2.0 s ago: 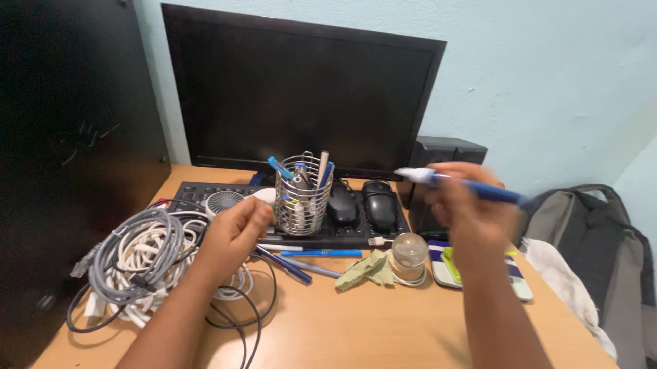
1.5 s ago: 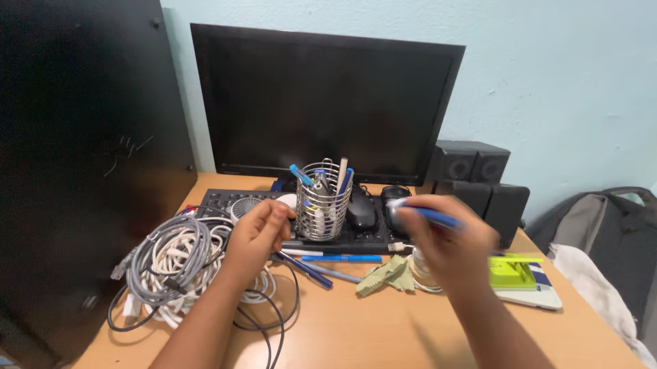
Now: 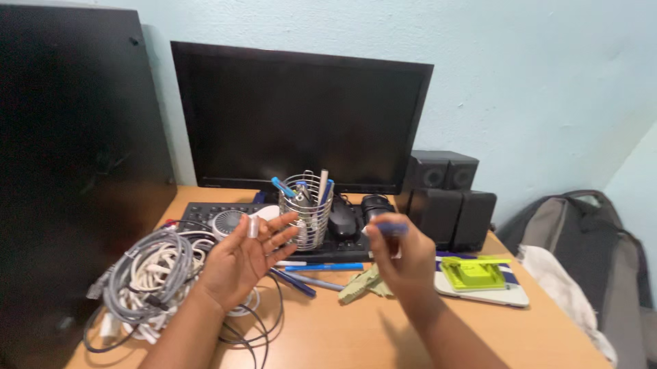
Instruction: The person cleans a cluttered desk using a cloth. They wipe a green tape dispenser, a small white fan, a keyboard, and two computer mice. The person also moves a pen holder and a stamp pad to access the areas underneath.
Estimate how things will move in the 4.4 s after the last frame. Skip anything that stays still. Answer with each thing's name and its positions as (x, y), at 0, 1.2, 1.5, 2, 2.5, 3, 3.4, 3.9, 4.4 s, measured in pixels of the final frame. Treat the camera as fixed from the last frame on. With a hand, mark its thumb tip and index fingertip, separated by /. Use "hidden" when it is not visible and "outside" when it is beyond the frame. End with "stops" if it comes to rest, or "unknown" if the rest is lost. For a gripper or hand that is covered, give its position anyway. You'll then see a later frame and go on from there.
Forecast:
blue and white correction pen: (385, 228) (357, 241) (356, 235) (348, 249) (346, 237) (343, 157) (333, 176) (319, 200) (319, 200)
small clear pen cap: (254, 227) (293, 246) (302, 250) (308, 253) (313, 211) (350, 124) (340, 152) (326, 187) (326, 187)
bright blue pen: (324, 266) (324, 266) (324, 266) (324, 266) (324, 266) (324, 266) (324, 266) (326, 270) (304, 222)
left hand: (242, 211)/(264, 234) (278, 228)/(291, 239) (308, 260)/(311, 247) (314, 264)/(308, 253) (300, 235)/(291, 208) (279, 230)/(282, 219) (278, 232)/(279, 218) (289, 245)/(288, 237) (303, 246)/(301, 229)
right hand: (369, 230)/(375, 223) (357, 236)/(353, 244) (364, 231)/(359, 230) (343, 250)/(343, 249) (340, 250)/(331, 229) (338, 166)/(363, 107) (314, 197)/(310, 182) (352, 276)/(350, 267) (366, 292)/(352, 257)

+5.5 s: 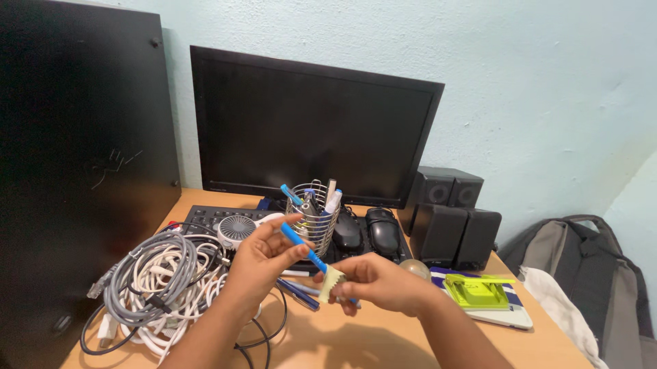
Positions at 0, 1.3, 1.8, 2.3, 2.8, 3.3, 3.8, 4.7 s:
bright blue pen: (313, 257) (364, 175) (323, 219) stops
white pen: (295, 273) (295, 273) (295, 273) (290, 274) (311, 268) (326, 258) (342, 235) (341, 218)
pale green cloth: (332, 283) (357, 189) (345, 204) (350, 239) (354, 266) (370, 250) (334, 262) (384, 220)
left hand: (305, 248)/(302, 217) (285, 231)/(282, 218) (271, 226)/(274, 218) (276, 240)/(273, 234) (216, 208)/(295, 219) (297, 263)/(304, 260) (324, 283)/(330, 280) (284, 232)/(286, 227)
right hand: (334, 293)/(318, 285) (367, 184)/(408, 133) (367, 199)/(341, 172) (318, 285)/(313, 275) (338, 278)/(340, 271) (346, 259)/(344, 247) (354, 230)/(332, 222) (356, 213)/(357, 202)

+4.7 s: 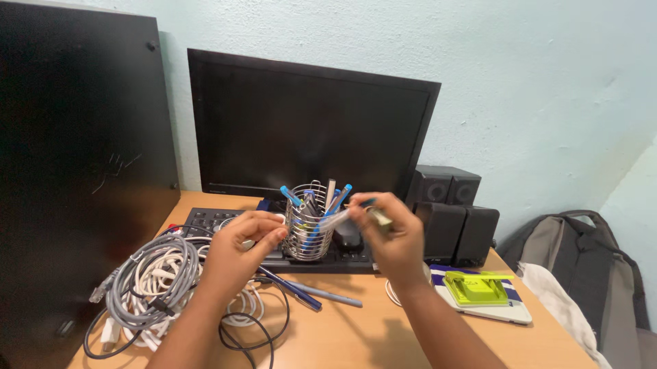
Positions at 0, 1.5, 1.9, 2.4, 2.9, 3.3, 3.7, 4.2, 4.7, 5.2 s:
white pen: (339, 217) (310, 210) (311, 227) (312, 231) (312, 231) (312, 231) (312, 231) (312, 231) hidden hidden
grey-blue pen: (330, 296) (330, 296) (330, 296) (316, 285) (331, 272) (312, 259) (311, 256) (368, 148) (324, 201) (316, 194)
pale green cloth: (380, 217) (324, 180) (332, 198) (342, 222) (352, 246) (355, 233) (358, 216) (362, 194) (345, 226) (345, 224)
left hand: (282, 231)/(285, 227) (270, 237)/(274, 229) (268, 233)/(271, 225) (264, 220)/(274, 217) (315, 277)/(318, 263) (303, 259)/(305, 247) (289, 239)/(290, 237) (257, 217)/(261, 215) (250, 214)/(255, 215) (247, 213)/(253, 211)
right hand: (353, 212)/(354, 201) (317, 184)/(316, 178) (307, 204)/(316, 196) (349, 295)/(351, 285) (354, 244)/(343, 233) (325, 274)/(322, 257) (324, 267)/(324, 254) (367, 164)/(385, 122) (333, 193)/(333, 167) (323, 176)/(318, 173)

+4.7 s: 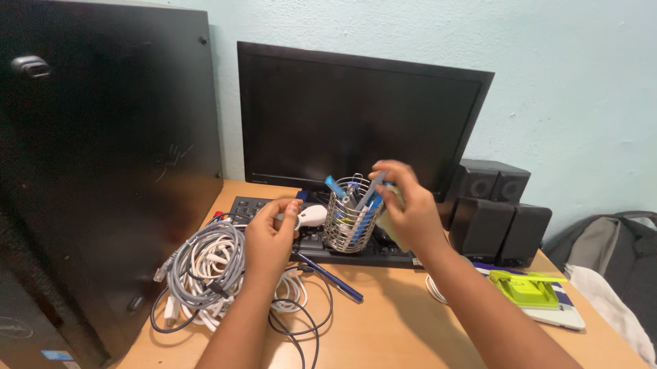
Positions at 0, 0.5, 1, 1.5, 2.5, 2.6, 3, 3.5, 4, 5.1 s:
dark blue pen: (332, 278) (332, 278) (333, 275) (376, 236) (378, 153) (368, 155) (345, 192) hidden hidden hidden
pale green cloth: (390, 218) (390, 216) hidden hidden (386, 180) (377, 179) (358, 188) (403, 218) (384, 269) outside
wire pen holder: (351, 218) (351, 218) (351, 218) (351, 218) (351, 218) (351, 218) (351, 218) (351, 218) (358, 226) outside
left hand: (296, 205)/(299, 205) (293, 203)/(297, 201) (312, 216)/(315, 212) (343, 241)/(345, 234) (318, 212)/(321, 208) (316, 213)/(320, 209) (315, 215)/(321, 212) (317, 223)/(314, 208) (345, 254)/(329, 208) (495, 355)/(495, 290)
right hand: (378, 185)/(380, 159) (369, 168)/(363, 165) (350, 289)/(357, 277) (371, 235)/(362, 233) (379, 157)/(399, 107) (369, 155)/(383, 114) (341, 186)/(343, 172) (377, 218)/(400, 201) (347, 233)/(368, 202) outside

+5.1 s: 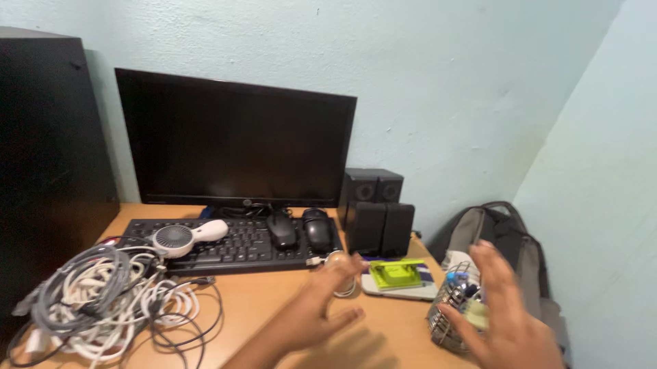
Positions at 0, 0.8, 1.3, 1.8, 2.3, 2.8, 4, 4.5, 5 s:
pale green cloth: (475, 312) hidden hidden hidden hidden hidden hidden (293, 272) (284, 293)
lime green hole punch: (396, 274) (329, 331) (278, 328) (278, 328) (282, 326) (277, 306) (274, 261) (260, 249) (260, 249)
blue and white stamp pad: (400, 286) (400, 286) (397, 280) (397, 294) (388, 308) (303, 334) (303, 334) (303, 334) (283, 309)
small USB bulb lamp: (340, 273) (340, 273) (340, 273) (340, 273) (340, 273) (328, 274) (383, 271) stops
left hand: (358, 317)/(360, 266) (252, 269)/(254, 243) (231, 265)/(233, 241) (268, 293)/(274, 261) (280, 340)/(279, 322) (266, 306)/(266, 296) (213, 249)/(211, 228) (217, 250)/(216, 236) (262, 305)/(263, 284)
right hand: (449, 313)/(478, 250) (328, 357)/(319, 337) (374, 291)/(392, 278) (370, 329)/(392, 297) (370, 342)/(385, 318) (318, 290)/(324, 254) (280, 258)/(286, 249) (285, 277)/(284, 270) (288, 339)/(278, 294)

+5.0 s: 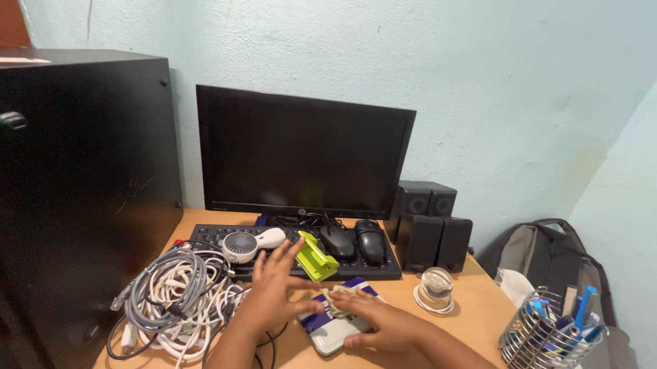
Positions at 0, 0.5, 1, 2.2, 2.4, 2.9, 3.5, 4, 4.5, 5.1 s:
pale green cloth: (339, 300) (353, 297) (351, 301) (372, 309) (354, 289) (368, 288) (381, 296) (371, 297) (361, 297) (352, 283)
blue and white stamp pad: (344, 317) (351, 320) (361, 315) (358, 315) (356, 316) (356, 318) (360, 328) (370, 312) (355, 325) (359, 310)
left hand: (320, 311)/(320, 289) (322, 335)/(314, 310) (326, 319)/(318, 301) (321, 319)/(316, 300) (320, 316)/(316, 298) (323, 317)/(320, 300) (334, 317)/(319, 305) (312, 302)/(305, 284) (320, 323)/(319, 305) (336, 336)/(329, 309)
right hand: (345, 347)/(332, 300) (342, 344)/(348, 299) (344, 351)/(349, 301) (368, 345)/(362, 306) (336, 342)/(341, 298) (345, 335)/(352, 294) (381, 349)/(376, 294) (398, 287)/(402, 289) (356, 305)/(360, 300) (337, 314)/(345, 286)

